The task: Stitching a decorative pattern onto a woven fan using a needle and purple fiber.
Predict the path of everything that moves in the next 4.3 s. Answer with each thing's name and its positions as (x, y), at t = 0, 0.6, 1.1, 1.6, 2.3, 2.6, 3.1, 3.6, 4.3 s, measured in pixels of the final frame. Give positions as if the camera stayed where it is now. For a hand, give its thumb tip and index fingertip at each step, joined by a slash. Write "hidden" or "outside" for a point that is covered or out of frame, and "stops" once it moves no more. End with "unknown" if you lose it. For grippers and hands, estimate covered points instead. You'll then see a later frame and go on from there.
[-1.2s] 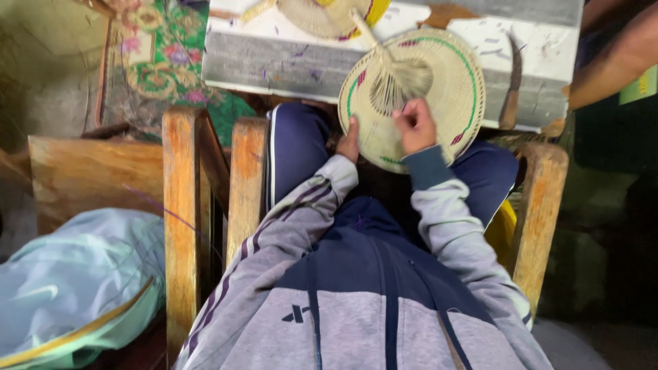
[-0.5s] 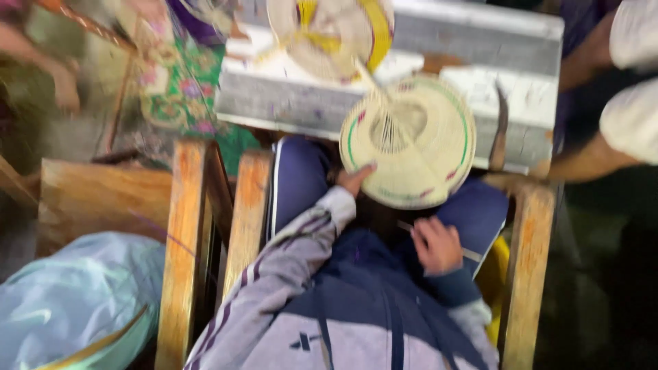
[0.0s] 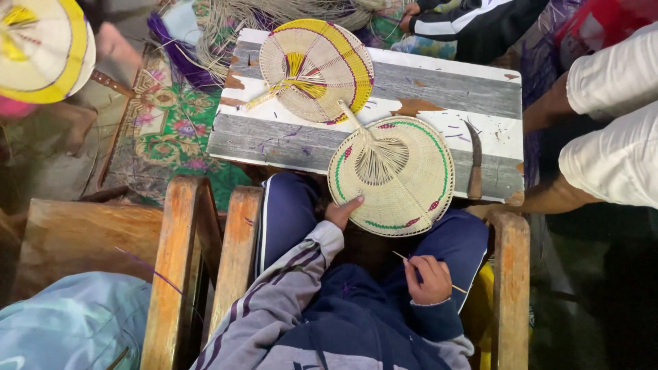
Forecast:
left hand: (362, 199)/(358, 192) (366, 192)/(357, 197) (354, 188)/(351, 196) stops
right hand: (406, 259)/(410, 262) (405, 259)/(408, 263) (403, 256)/(406, 261) (405, 252)/(408, 257) (411, 252)/(412, 257) (412, 251)/(414, 258) stops

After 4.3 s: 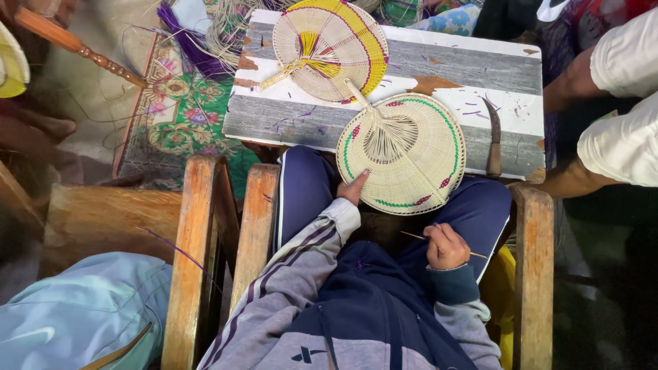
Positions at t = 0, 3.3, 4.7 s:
long thin needle: (444, 245) (439, 239) (391, 181)
right hand: (435, 225)/(425, 234) (432, 223)/(420, 227) (386, 182)/(376, 178)

